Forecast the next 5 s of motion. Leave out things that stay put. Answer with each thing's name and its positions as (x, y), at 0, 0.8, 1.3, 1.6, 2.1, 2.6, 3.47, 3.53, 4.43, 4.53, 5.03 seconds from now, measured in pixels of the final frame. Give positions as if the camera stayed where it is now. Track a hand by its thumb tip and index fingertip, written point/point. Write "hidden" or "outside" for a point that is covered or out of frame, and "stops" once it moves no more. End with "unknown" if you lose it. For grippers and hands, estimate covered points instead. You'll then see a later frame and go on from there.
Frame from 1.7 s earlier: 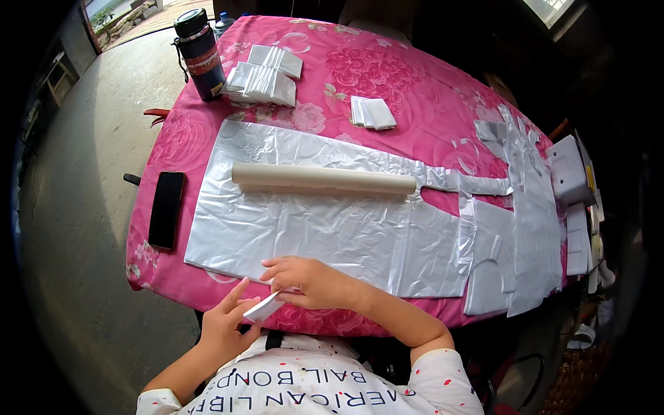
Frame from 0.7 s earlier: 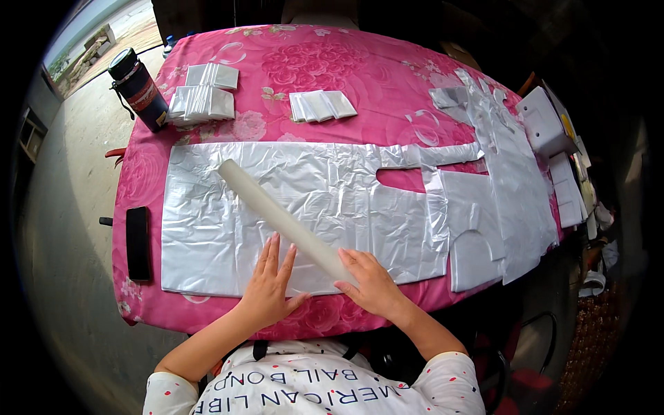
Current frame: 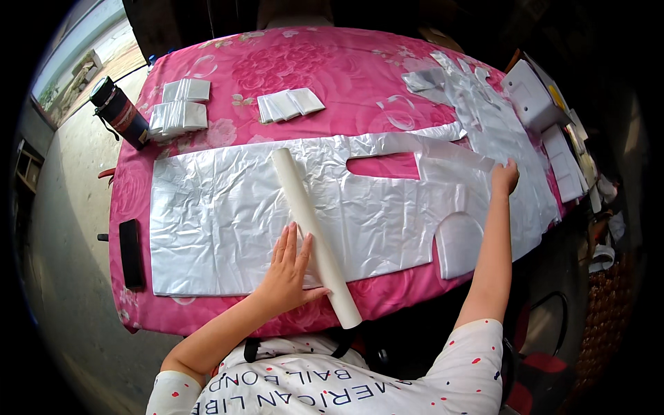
white plastic tube: (313, 238) (332, 234) (331, 236) (331, 236) (331, 236) (331, 236) (340, 237) stops
translucent plastic bag: (296, 213) (297, 216) (289, 216) (281, 217) (282, 217) (283, 217) (277, 216) (270, 218) (276, 216) (277, 214) (266, 209)
left hand: (327, 291)/(315, 235) (347, 288)/(352, 240) (343, 261)/(341, 246) (318, 258)/(321, 259) (316, 259)/(317, 261) (308, 256)/(310, 259) (281, 235)/(280, 204) (308, 241)/(306, 208) (331, 248)/(323, 218) stops
right hand: (504, 165)/(508, 160) (483, 220)/(484, 217) (337, 273)/(343, 265) (336, 254)/(349, 238) (355, 219)/(366, 201) (481, 208)/(488, 203) (344, 313)/(360, 305) (345, 314)/(362, 306) (404, 123)/(394, 119) (446, 121)/(437, 112) (191, 190)/(188, 171)

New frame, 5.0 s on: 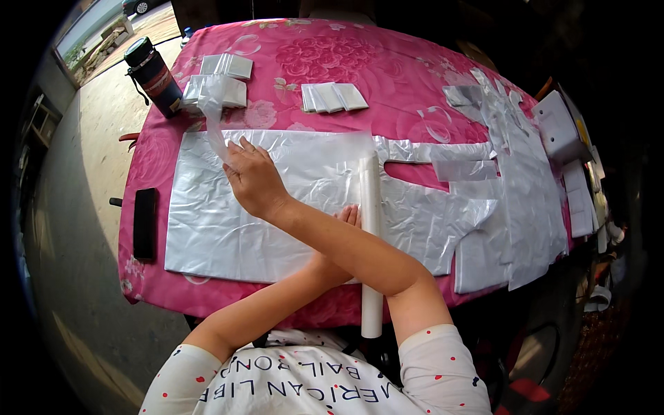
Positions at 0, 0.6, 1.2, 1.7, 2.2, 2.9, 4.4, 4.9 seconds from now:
white plastic tube: (371, 232) (364, 241) (325, 226) (244, 241) (182, 231) (234, 234) (249, 309) (266, 268)
translucent plastic bag: (290, 197) (271, 207) (268, 215) (241, 217) (184, 200) (238, 194) (315, 215) (299, 216)
left hand: (361, 246)/(354, 215) (332, 161)/(335, 156) (279, 152)/(290, 151) (176, 279)/(183, 267) (209, 306)/(173, 277) (245, 320)/(256, 305) (219, 363)/(231, 356) (241, 284)/(243, 261)
right hand: (226, 166)/(224, 147) (369, 249)/(372, 217) (294, 286)/(277, 240) (267, 248)/(249, 222) (166, 217)/(164, 191) (220, 214)/(230, 192) (355, 156)/(357, 161) (329, 152)/(330, 156)

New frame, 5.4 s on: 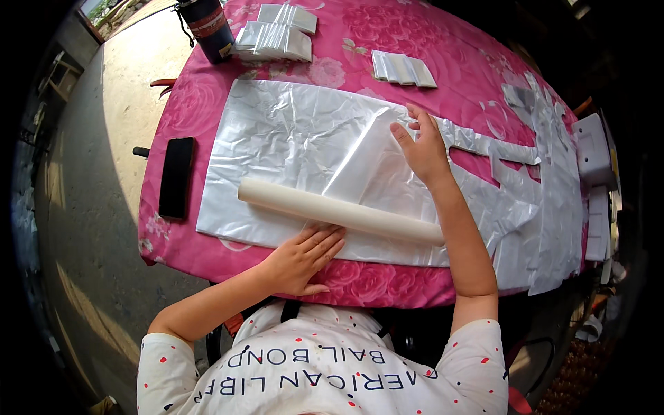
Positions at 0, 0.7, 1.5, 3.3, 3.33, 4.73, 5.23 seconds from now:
white plastic tube: (342, 213) (387, 163) (359, 138) stops
translucent plastic bag: (355, 176) (344, 198) (342, 209) (353, 201) (354, 203) (348, 202) (339, 200)
left hand: (333, 289)/(342, 240) (339, 303)/(348, 257) (319, 297)/(332, 285) (330, 227)/(343, 206) (330, 234)/(344, 213) (364, 237)/(343, 178) (328, 268)/(323, 226)
right hand: (391, 133)/(405, 114) (405, 189)/(404, 159) (362, 247)/(339, 233) (367, 211)/(355, 196) (367, 214)/(355, 201) (357, 210)/(363, 217) (341, 205)/(349, 183)

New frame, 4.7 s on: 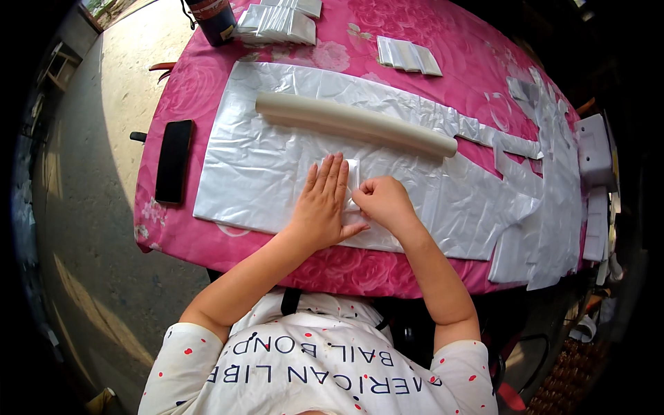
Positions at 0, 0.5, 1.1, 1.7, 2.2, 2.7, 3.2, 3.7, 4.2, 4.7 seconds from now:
white plastic tube: (359, 121) (359, 121) (359, 121) (359, 121) (352, 124) (393, 180) (415, 194) stops
translucent plastic bag: (348, 187) (338, 185) (262, 276) (431, 58) (435, 62) stops
translucent plastic bag: (363, 166) (363, 166) (363, 166) (363, 166) (363, 166) (363, 166) (395, 170) (395, 171) (398, 170) (445, 186)
left hand: (363, 223)/(342, 163) (327, 254)/(321, 211) (269, 297)/(274, 296) (282, 279)/(285, 256) (292, 268)/(297, 243) (388, 237)/(394, 185) (411, 252)/(424, 204) (413, 253)/(426, 203) (418, 256)/(430, 207) (421, 225)/(419, 215)
right hand: (357, 195)/(362, 203) (340, 190)/(348, 167) (261, 295)/(248, 268) (433, 62)/(432, 61) (411, 132)/(413, 109) (408, 237)/(415, 206) (518, 215)/(526, 207) (530, 227)/(537, 219) (530, 218)/(530, 220) (396, 281)/(398, 254)

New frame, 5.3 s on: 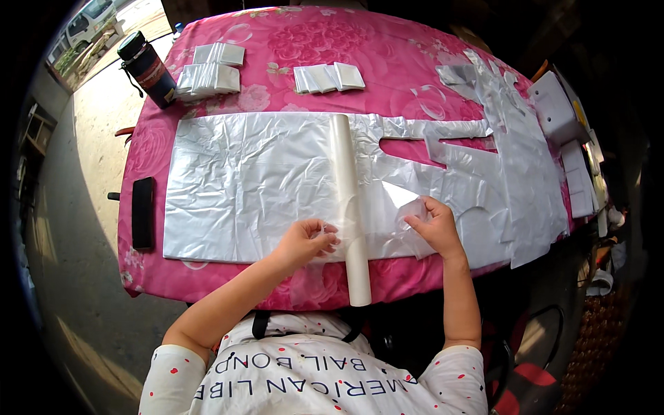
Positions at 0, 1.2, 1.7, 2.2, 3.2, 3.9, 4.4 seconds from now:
white plastic tube: (350, 207) (360, 213) (368, 215) (363, 213) stops
translucent plastic bag: (306, 187) (287, 188) (289, 188) (293, 186) (278, 182) (279, 185) (271, 186)
left hand: (335, 235)/(337, 232) (197, 197)/(194, 179) (348, 222)/(351, 191) (347, 227)/(346, 193) (358, 224)/(353, 193) (353, 226)/(349, 192) (347, 227)/(347, 188)
right hand: (408, 219)/(414, 203) (352, 290)/(370, 288) (358, 294)/(373, 290) (364, 151)/(362, 157) (201, 184)/(204, 160) (424, 136)/(425, 121) (369, 251)/(367, 217)

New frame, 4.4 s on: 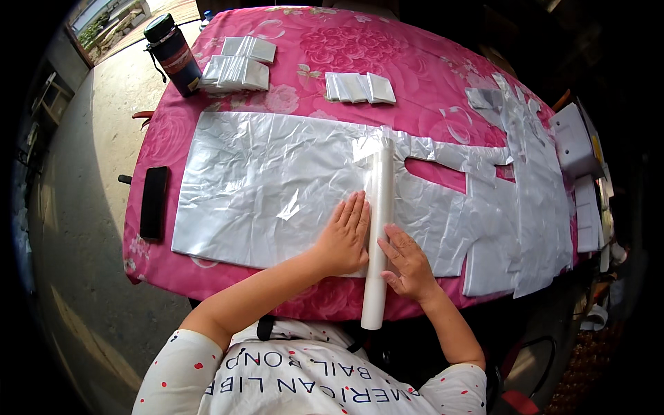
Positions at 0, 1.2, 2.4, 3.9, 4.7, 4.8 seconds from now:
white plastic tube: (380, 232) (208, 212) (210, 207) (251, 278) (261, 284) (252, 298)
translucent plastic bag: (290, 192) (212, 183) (216, 168) (265, 247) (327, 207) (355, 193)
left hand: (361, 241)/(366, 203) (189, 298)/(175, 273) (227, 304)/(237, 281) (230, 316)/(255, 330) (226, 325)/(237, 326) (217, 334)/(229, 332)
right hand: (382, 269)/(384, 235) (198, 243)/(182, 213) (192, 201)/(208, 177) (302, 178)/(302, 187) (372, 142)/(372, 149) (397, 135)/(396, 141)

